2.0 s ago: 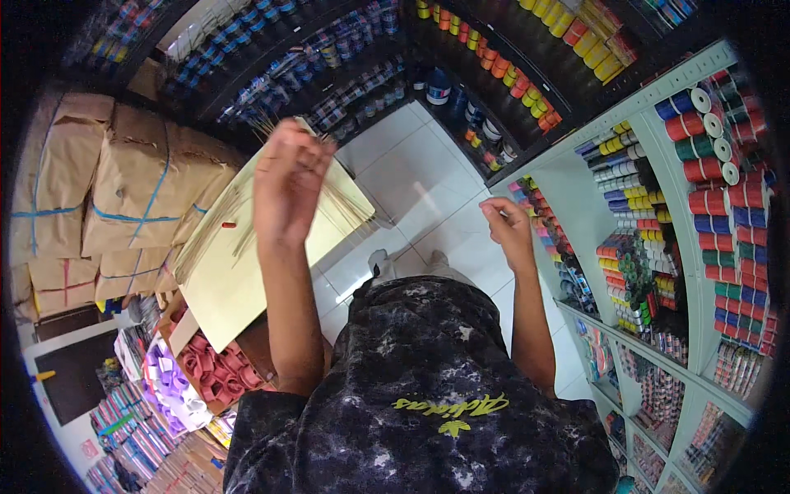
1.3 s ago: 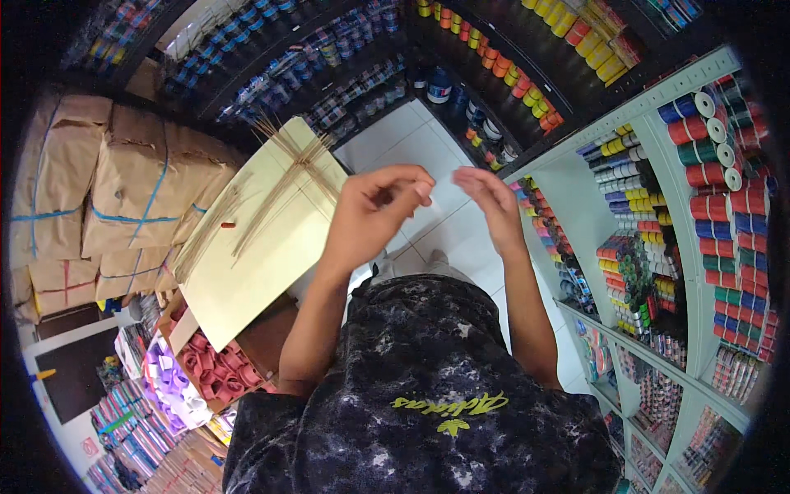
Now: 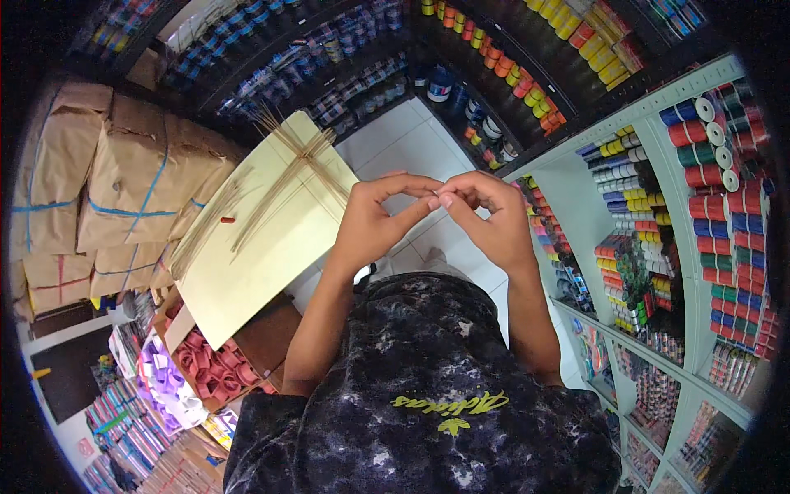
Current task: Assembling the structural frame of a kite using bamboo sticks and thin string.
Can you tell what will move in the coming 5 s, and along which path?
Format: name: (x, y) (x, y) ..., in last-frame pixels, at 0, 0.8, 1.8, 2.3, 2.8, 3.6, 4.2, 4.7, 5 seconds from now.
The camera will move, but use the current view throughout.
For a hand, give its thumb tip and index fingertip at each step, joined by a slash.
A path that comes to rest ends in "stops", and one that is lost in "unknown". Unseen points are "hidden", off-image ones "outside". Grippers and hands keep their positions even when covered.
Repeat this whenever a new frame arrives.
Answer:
cross-shaped bamboo kite frame: hidden hidden hidden (256, 128) (216, 110) (220, 133) (251, 158) (229, 207) (219, 216)
thin white string: (439, 196) (421, 207) (405, 230) (363, 224) (348, 199) (435, 156) (405, 138) (379, 124) (374, 127)
left hand: (436, 205)/(438, 192) (401, 210)/(401, 200) (283, 211)/(283, 211) (261, 179)/(266, 174) (268, 145)/(272, 136) (253, 143)/(259, 140) (395, 136)/(395, 129) (369, 134)/(371, 129) (364, 140)/(364, 132)
right hand: (447, 197)/(445, 191) (435, 211)/(437, 205) (433, 237)/(436, 235) (425, 225)/(427, 223) (419, 218)/(421, 213) (452, 157)/(450, 156) (419, 144)/(416, 142) (397, 123)/(388, 115) (389, 123)/(385, 116)

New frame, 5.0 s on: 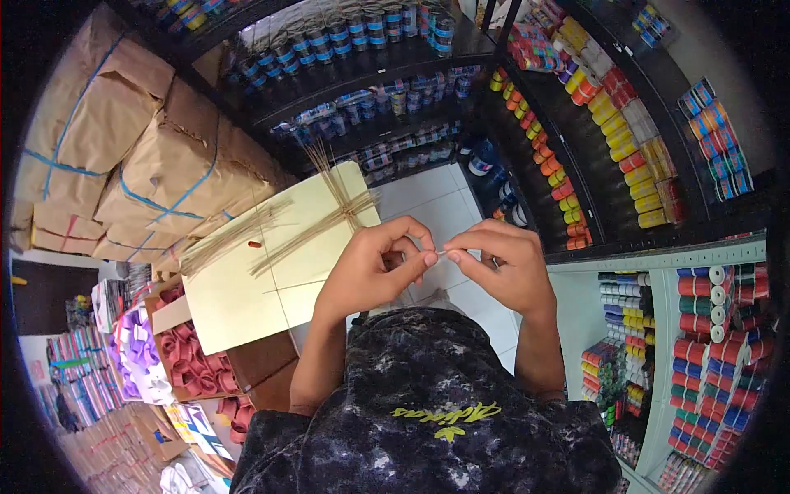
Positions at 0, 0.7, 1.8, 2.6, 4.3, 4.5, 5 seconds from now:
cross-shaped bamboo kite frame: (276, 289) (319, 274) (328, 246) (285, 238) (273, 246) (267, 251) (261, 258)
thin white string: (442, 253) (447, 254) (452, 262) (447, 260) (432, 264) stops
left hand: (430, 262)/(431, 250) (441, 258)/(446, 256) (439, 270)/(445, 263) (436, 264)/(437, 255) (423, 270)/(425, 261) (422, 278)/(425, 270) (420, 271)/(423, 263)
right hand: (457, 256)/(456, 249) (456, 258)/(457, 249) (460, 265)/(462, 256) (457, 267)/(459, 260) (441, 267)/(445, 263) stops

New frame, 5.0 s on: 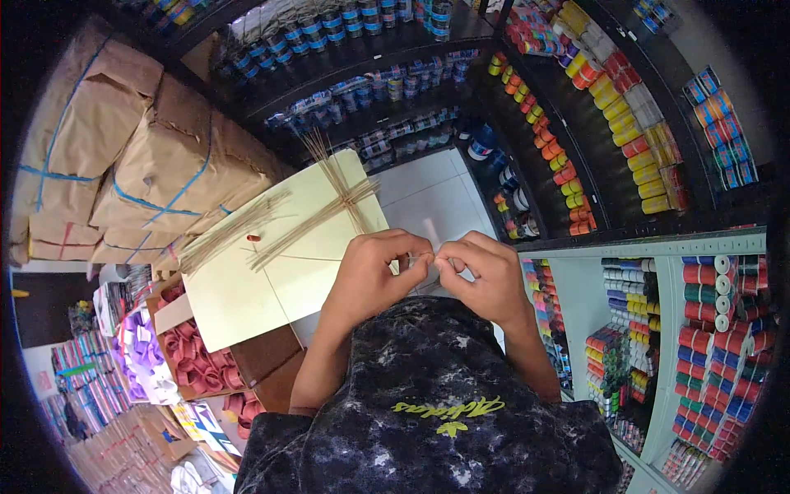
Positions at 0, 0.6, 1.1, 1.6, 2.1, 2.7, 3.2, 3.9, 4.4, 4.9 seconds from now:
cross-shaped bamboo kite frame: (259, 253) (293, 277) (280, 217) (305, 224) (283, 212) (300, 283) (293, 286) (304, 281) (299, 269) (297, 276)
thin white string: (434, 257) (436, 255) (432, 251) (429, 249) (430, 242) (429, 237) (434, 241) (436, 250) (439, 263) (437, 264)
left hand: (425, 261)/(428, 253) (425, 261)/(426, 258) (423, 249)/(423, 242) (413, 244)/(418, 239) (417, 236)/(417, 236) (421, 239)/(422, 235) (425, 246)/(425, 239) (426, 255)/(426, 241) (425, 268)/(430, 256) (425, 272)/(430, 259)
right hand: (445, 262)/(445, 253) (439, 259)/(439, 254) (438, 260)/(439, 255) (438, 255)/(441, 253) (436, 242)/(438, 246) (434, 242)/(429, 241) (438, 243)/(435, 244) (438, 257)/(440, 250) (438, 267)/(437, 263) (438, 269)/(434, 265)

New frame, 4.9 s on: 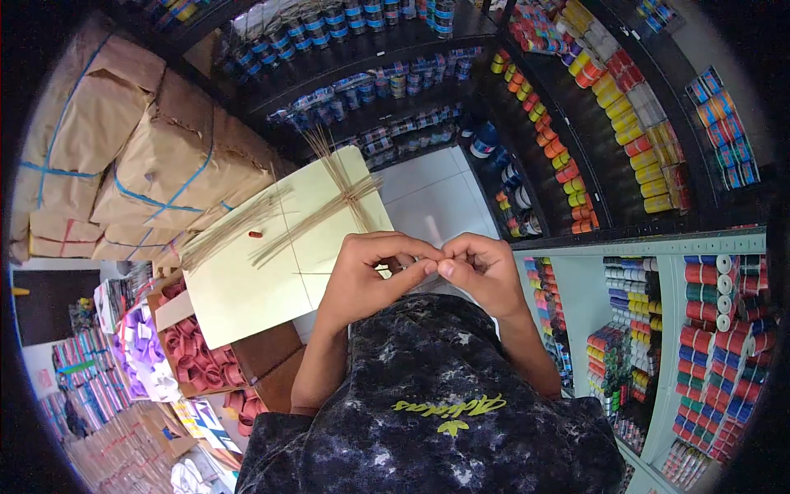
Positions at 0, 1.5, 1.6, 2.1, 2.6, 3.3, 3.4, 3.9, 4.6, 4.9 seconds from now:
cross-shaped bamboo kite frame: (300, 272) (288, 264) (291, 269) (303, 276) (305, 280) (305, 287) (304, 288) (307, 286) stops
thin white string: (441, 261) (437, 265) (437, 265) (437, 264) (438, 269) (438, 275) (438, 277) (436, 267) stops
right hand: (441, 265)/(438, 261) (439, 271)/(440, 272) (439, 271)/(439, 271) (439, 270)/(439, 268) (443, 272)/(444, 272) (449, 284)/(448, 281) (449, 286)/(449, 284) (438, 280)/(442, 265) (442, 274)/(441, 269) (443, 274)/(442, 271)

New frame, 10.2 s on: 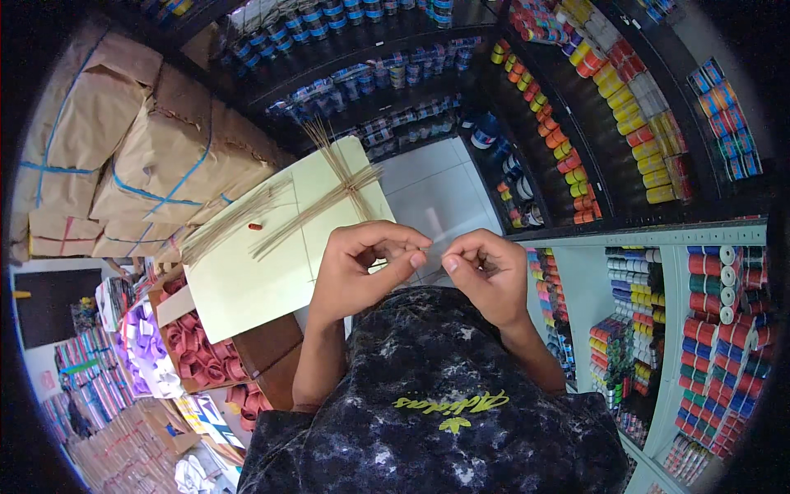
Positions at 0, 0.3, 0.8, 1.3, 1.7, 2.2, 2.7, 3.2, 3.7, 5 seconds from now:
cross-shaped bamboo kite frame: (312, 280) (316, 279) (319, 274) (315, 281) (309, 289) (294, 293) (273, 284) (268, 267) (274, 256) (383, 279)
thin white string: (436, 256) (435, 250) (431, 246) (430, 242) (425, 246) (414, 248) (389, 255) (385, 248) (396, 246) (512, 252)
left hand: (418, 257)/(423, 246) (415, 252)/(416, 243) (415, 247)/(416, 239) (411, 246)/(412, 240) (409, 248)/(412, 241) (402, 254)/(404, 244) (378, 254)/(386, 243) (369, 246)/(374, 240) (381, 243)/(385, 241) (506, 253)/(504, 249)
right hand: (445, 260)/(448, 258) (447, 252)/(450, 250) (438, 250)/(441, 248) (444, 246)/(446, 243) (432, 246)/(433, 247) (427, 252)/(427, 220) (397, 262)/(392, 250) (394, 253)/(395, 252) (405, 251)/(407, 248) (516, 255)/(509, 254)

